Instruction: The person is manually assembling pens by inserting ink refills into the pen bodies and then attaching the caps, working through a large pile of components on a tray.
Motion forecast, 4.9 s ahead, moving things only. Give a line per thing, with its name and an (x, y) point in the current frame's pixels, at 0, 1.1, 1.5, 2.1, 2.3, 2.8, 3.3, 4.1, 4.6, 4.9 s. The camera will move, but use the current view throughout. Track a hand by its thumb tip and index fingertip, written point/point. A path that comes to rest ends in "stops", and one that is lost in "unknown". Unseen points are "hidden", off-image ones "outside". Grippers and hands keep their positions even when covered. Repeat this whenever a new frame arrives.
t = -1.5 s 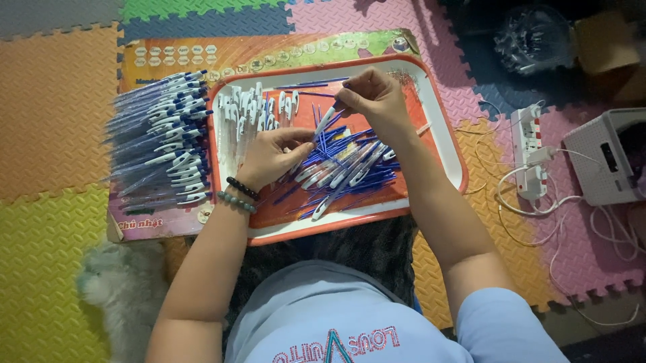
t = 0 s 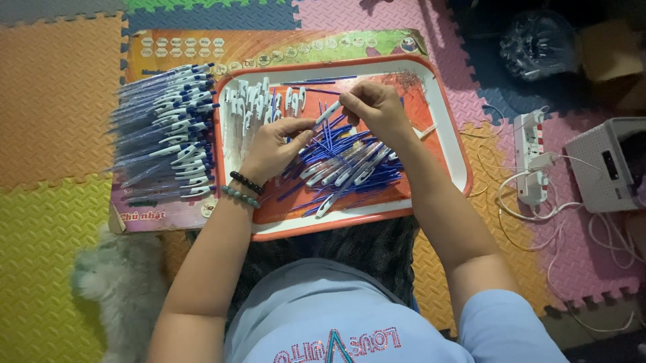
clear pen with white clip: (320, 120) (169, 146) (168, 146) hidden hidden hidden hidden hidden hidden hidden
clear pen with white clip: hidden hidden hidden hidden (266, 129) (327, 134) (326, 136) (321, 139) (306, 126) (300, 119)
left hand: (308, 134)/(315, 123) (151, 160)/(161, 142) (150, 154)/(150, 132) (259, 139)/(256, 134) (264, 143)/(258, 135) (326, 143)/(328, 128) (321, 144)/(325, 130) (318, 145)/(325, 128) (303, 125)/(310, 109) (293, 117)/(302, 103)
right hand: (341, 92)/(343, 106) (363, 82)/(367, 87) (386, 86)/(388, 84) (403, 94)/(410, 94) (392, 96)/(394, 90) (341, 97)/(344, 85) (335, 106)/(341, 100) (335, 112)/(340, 111) (338, 102)/(338, 103) (328, 122)/(327, 128)

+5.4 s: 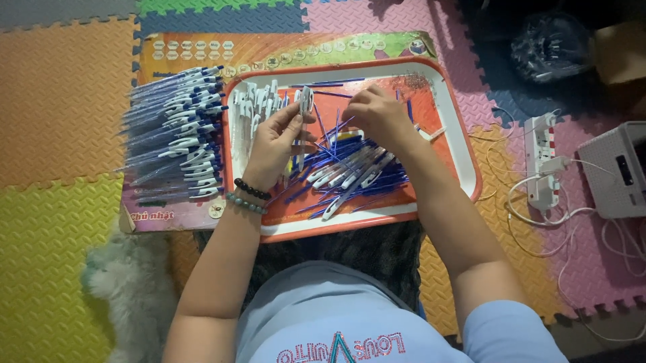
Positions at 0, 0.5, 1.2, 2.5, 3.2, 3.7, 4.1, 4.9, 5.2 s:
clear pen with white clip: (304, 119) (318, 135) (322, 134) (298, 117) (315, 130) (315, 129) (324, 135) stops
thin blue ink refill: (343, 124) (367, 76) (336, 105) hidden hidden hidden hidden hidden hidden
blue pen push cap: hidden hidden hidden hidden (338, 93) (337, 105) (346, 112) stops
left hand: (297, 116)/(305, 103) (317, 136)/(327, 121) (317, 134)/(326, 119) (292, 113)/(299, 98) (314, 129)/(319, 113) (314, 129)/(320, 117) (318, 138)/(327, 124) (322, 137)/(330, 122) (324, 138)/(332, 121)
right hand: (341, 125)/(344, 120) (361, 86)/(382, 50) (344, 101)/(336, 90) (314, 155)/(313, 159) (339, 111)/(340, 81) (348, 103)/(339, 102) (349, 102)/(351, 91) (358, 98)/(358, 88) (353, 104)/(350, 95)

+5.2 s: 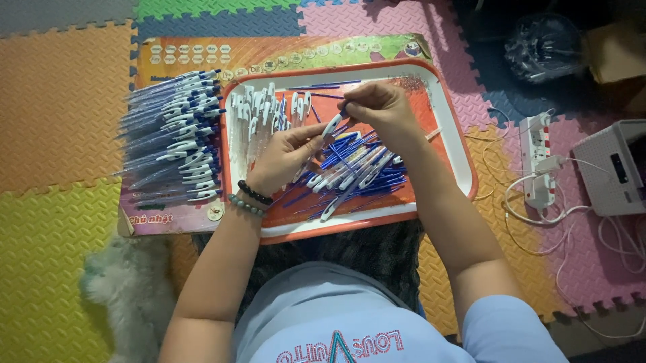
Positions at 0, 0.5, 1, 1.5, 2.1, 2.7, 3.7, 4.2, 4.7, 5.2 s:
clear pen with white clip: (325, 133) (323, 132) (324, 134) (325, 133) (172, 136) hidden hidden hidden hidden hidden
clear pen with white clip: hidden hidden hidden hidden hidden hidden (250, 137) (306, 125) (326, 130) (329, 134)
left hand: (321, 139)/(329, 122) (319, 137)/(326, 122) (320, 140)/(326, 124) (318, 138)/(326, 124) (170, 157)/(179, 139) (245, 142)/(251, 130) (253, 155)/(245, 150) (312, 132)/(305, 122) (326, 144)/(325, 124) (326, 146)/(329, 126)
right hand: (350, 106)/(347, 97) (344, 109)/(342, 107) (342, 113)/(345, 117) (343, 110)/(346, 109) (376, 84)/(379, 89) (361, 124)/(362, 118) (399, 111)/(399, 106) (390, 99)/(390, 92) (348, 97)/(355, 92) (342, 109)/(345, 106)

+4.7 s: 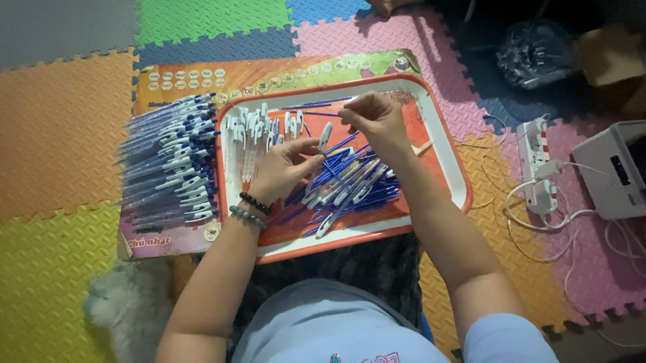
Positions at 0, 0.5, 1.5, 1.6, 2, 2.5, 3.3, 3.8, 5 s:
clear pen with white clip: (320, 146) (324, 150) (308, 142) (307, 141) (318, 151) (323, 156) (310, 142) (309, 139) (320, 151)
thin blue ink refill: hidden hidden (334, 147) (337, 145) (358, 109) (353, 118) hidden hidden hidden
blue pen push cap: hidden hidden hidden hidden hidden hidden hidden (338, 156) (341, 123)
left hand: (320, 159)/(320, 140) (321, 162)/(323, 142) (311, 152)/(309, 134) (310, 150)/(307, 132) (317, 164)/(318, 143) (318, 170)/(323, 152) (313, 152)/(312, 133) (310, 149)/(308, 131) (317, 161)/(320, 143)
right hand: (340, 113)/(347, 108) (335, 125)/(337, 122) (340, 147)/(333, 129) (339, 146)/(334, 127) (368, 98)/(370, 81) (353, 108)/(358, 82) (337, 124)/(333, 119) (344, 161)/(348, 156) (351, 111)/(348, 108)

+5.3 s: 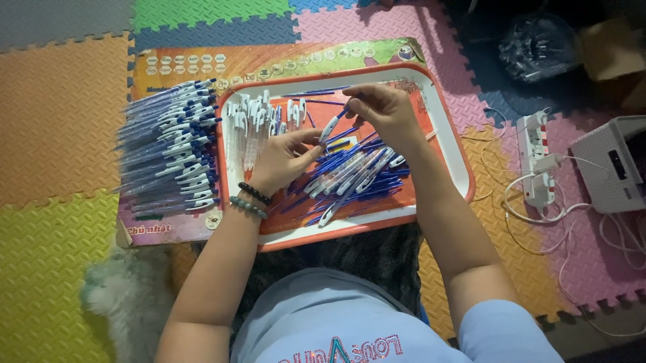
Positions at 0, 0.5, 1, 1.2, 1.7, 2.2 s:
right hand: (352, 100)/(347, 91) (349, 103)/(346, 92) (346, 104)/(339, 98) (346, 104)/(340, 105) (345, 109)/(341, 114) (351, 104)/(345, 99)

